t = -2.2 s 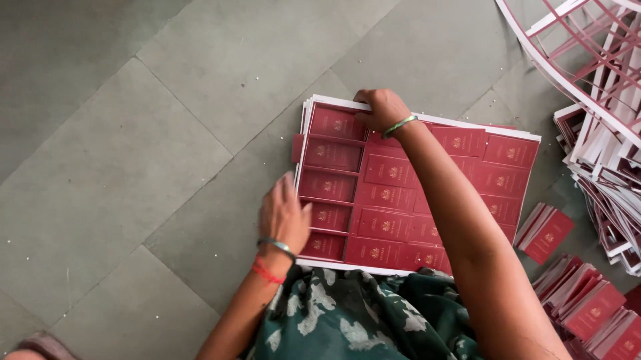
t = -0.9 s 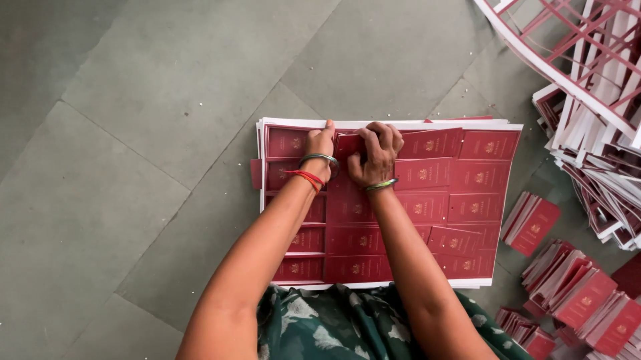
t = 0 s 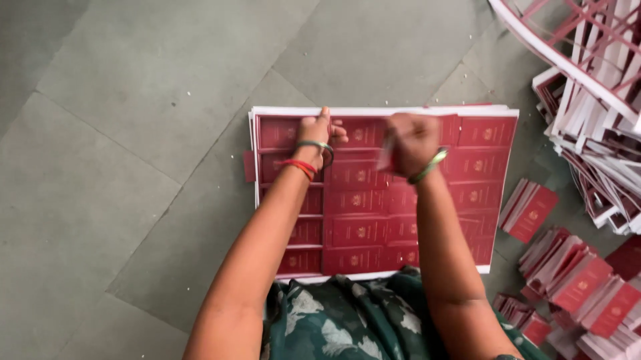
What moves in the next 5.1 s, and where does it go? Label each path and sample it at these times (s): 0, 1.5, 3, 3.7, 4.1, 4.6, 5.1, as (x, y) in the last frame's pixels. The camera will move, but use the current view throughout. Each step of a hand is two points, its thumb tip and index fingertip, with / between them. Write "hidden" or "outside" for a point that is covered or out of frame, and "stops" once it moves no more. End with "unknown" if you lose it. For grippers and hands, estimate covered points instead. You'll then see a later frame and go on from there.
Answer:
stack of red die-cut card sheets: (381, 192) (387, 181) (381, 184) (384, 184) (383, 183) (386, 182) (381, 180)
bundle of red cards: (393, 153) (359, 156) (356, 182) (352, 191) (350, 193) (353, 187) (430, 179)
left hand: (325, 108)/(339, 123) (332, 135)/(326, 156) (335, 168)/(336, 184) (336, 172)/(336, 195) (333, 167)/(335, 185) stops
right hand: (407, 115)/(400, 131) (333, 149)/(357, 146) (351, 165)/(359, 163) (336, 183)/(354, 180) (333, 192)/(353, 183) (333, 186)/(350, 180) (477, 160)/(444, 162)

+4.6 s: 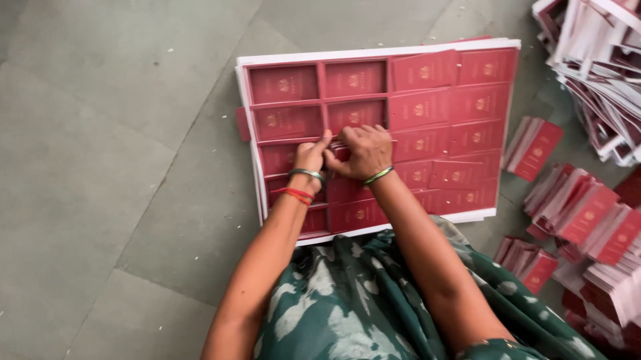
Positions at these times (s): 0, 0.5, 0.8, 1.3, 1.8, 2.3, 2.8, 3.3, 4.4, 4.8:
stack of red die-cut card sheets: (381, 142) (375, 140) (375, 141) (368, 146) (381, 137) (387, 136) (386, 138) (387, 133) (382, 139) (382, 133)
bundle of red cards: (347, 150) (428, 134) (414, 157) (533, 150) (546, 147) stops
bundle of red cards: hidden hidden hidden hidden hidden (355, 183) (356, 188) (358, 184) (371, 205) (363, 203)
left hand: (324, 132)/(326, 150) (321, 132)/(328, 146) (322, 130)/(329, 144) (322, 152)/(322, 155) (333, 150)/(326, 154) (333, 184)/(326, 184) (326, 166)/(331, 186) (329, 163)/(339, 179) (321, 160)/(342, 174) (333, 203)/(329, 204)
right hand: (325, 150)/(343, 142) (475, 108)/(440, 113) (387, 147)/(424, 139) (570, 107)/(555, 132) (480, 112)/(480, 121) (339, 159)/(355, 170) (358, 170)/(355, 163) (341, 180)/(350, 171) (344, 181)/(359, 186) (341, 183)/(354, 191)

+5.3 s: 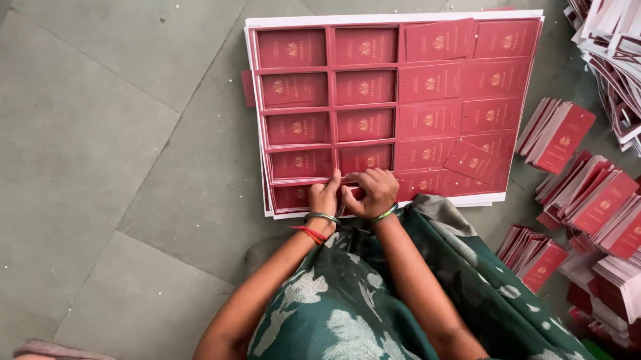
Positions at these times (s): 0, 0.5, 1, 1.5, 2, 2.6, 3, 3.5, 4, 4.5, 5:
stack of red die-cut card sheets: (393, 115) (395, 115) (391, 116) (389, 120) (384, 117) (382, 119) (373, 134) stops
bundle of red cards: (359, 193) (360, 191) (353, 190) (455, 174) (475, 161) (490, 164) (435, 146) (339, 181) (497, 340) (573, 270) (498, 215)
left hand: (336, 170)/(341, 187) (331, 171)/(336, 192) (332, 170)/(338, 189) (335, 174)/(341, 191) (343, 190)/(345, 186) (344, 192)/(346, 187) (395, 204)/(372, 156) (328, 164)/(328, 119) (521, 263)/(519, 224) (569, 219)/(567, 218) (504, 215)/(510, 199)
right hand: (344, 185)/(350, 175) (343, 184)/(364, 184) (334, 189)/(358, 188) (517, 147)/(472, 157) (459, 144)/(482, 153) (468, 136)/(499, 146) (488, 96)/(461, 127) (331, 113)/(328, 121) outside/(566, 276) (559, 317)/(625, 244) (512, 285)/(575, 213)

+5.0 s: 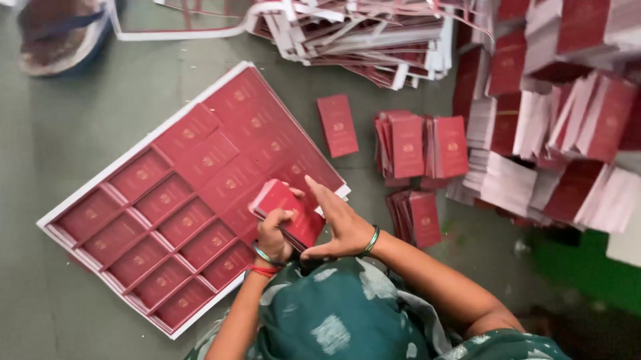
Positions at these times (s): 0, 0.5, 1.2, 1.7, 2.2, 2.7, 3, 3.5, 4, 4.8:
bundle of red cards: (288, 214) (370, 214) hidden hidden hidden hidden hidden hidden hidden hidden
bundle of red cards: hidden hidden (173, 129) (173, 129) (173, 129) (173, 129) (173, 129) (177, 129) (174, 131) (203, 149)
left hand: (290, 211)/(296, 193) (375, 230)/(360, 197) (209, 172)/(196, 168) (136, 157)/(132, 169) (121, 138)/(137, 137) (120, 135)/(142, 142) (109, 141)/(129, 138) (117, 132)/(144, 150) (121, 136)/(154, 151) (107, 142)/(137, 140)
right hand: (312, 269)/(303, 186) (365, 242)/(378, 211) (392, 233)/(426, 208) (168, 138)/(148, 115) (156, 141)/(140, 110) (154, 140)/(138, 114) (154, 141)/(137, 114) (158, 148)/(130, 127) (156, 144)/(139, 137) (173, 149)/(157, 145)

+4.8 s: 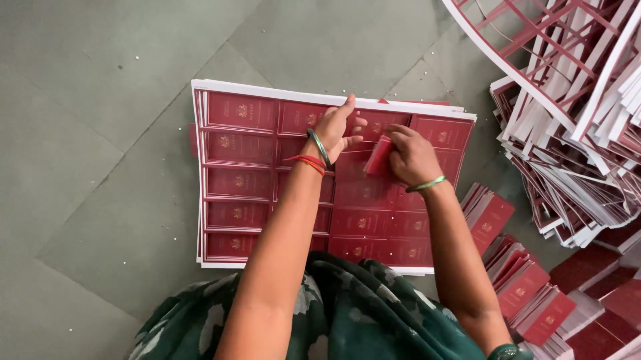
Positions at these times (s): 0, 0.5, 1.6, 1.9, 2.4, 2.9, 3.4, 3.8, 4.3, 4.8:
bundle of red cards: (383, 158) (380, 153) (368, 157) (363, 158) (365, 158) (373, 151) (370, 185) (373, 187) (370, 184) (364, 178)
left hand: (350, 96)/(359, 111) (333, 136)/(333, 151) (347, 132)/(338, 153) (348, 134)/(336, 148) (345, 131)/(342, 151) (344, 131)/(352, 148) (345, 129)/(354, 145) (354, 124)/(357, 139) (341, 165)/(335, 174) (339, 162)/(339, 180)
right hand: (400, 153)/(388, 137) (387, 149)/(377, 132) (352, 154)/(365, 141) (344, 155)/(364, 139) (340, 159)/(367, 148) (360, 149)/(384, 144) (350, 179)/(363, 164) (351, 167)/(348, 170) (350, 164)/(351, 170) (353, 173)/(363, 165)

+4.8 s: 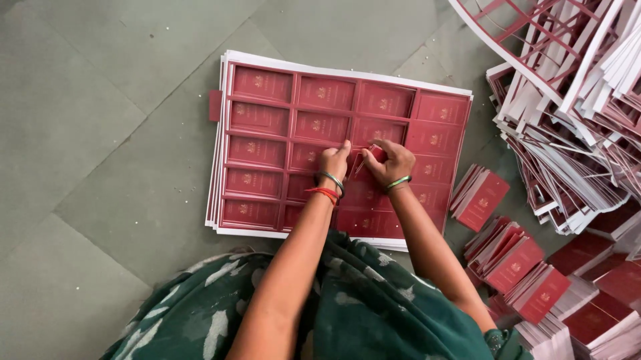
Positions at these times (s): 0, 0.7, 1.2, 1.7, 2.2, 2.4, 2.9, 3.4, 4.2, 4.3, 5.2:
bundle of red cards: (371, 160) (369, 163) (366, 166) (432, 163) (375, 163) (376, 161) (423, 170) (377, 197) (377, 187) (377, 189) (364, 191)
left hand: (346, 142)/(345, 161) (352, 142)/(348, 162) (352, 142)/(348, 162) (352, 138)/(343, 161) (357, 139)/(353, 159) (357, 140)/(355, 157) (353, 137)/(355, 149) (341, 120)/(358, 142) (343, 171)/(339, 176) (346, 170)/(343, 176) (345, 168)/(342, 188)
right hand: (362, 150)/(371, 142) (352, 162)/(369, 152) (345, 164)/(375, 162) (432, 156)/(414, 159) (359, 158)/(374, 153) (357, 157)/(376, 156) (451, 150)/(431, 145) (359, 166)/(353, 171) (367, 155)/(354, 162) (367, 155)/(354, 163) (350, 191)/(357, 175)

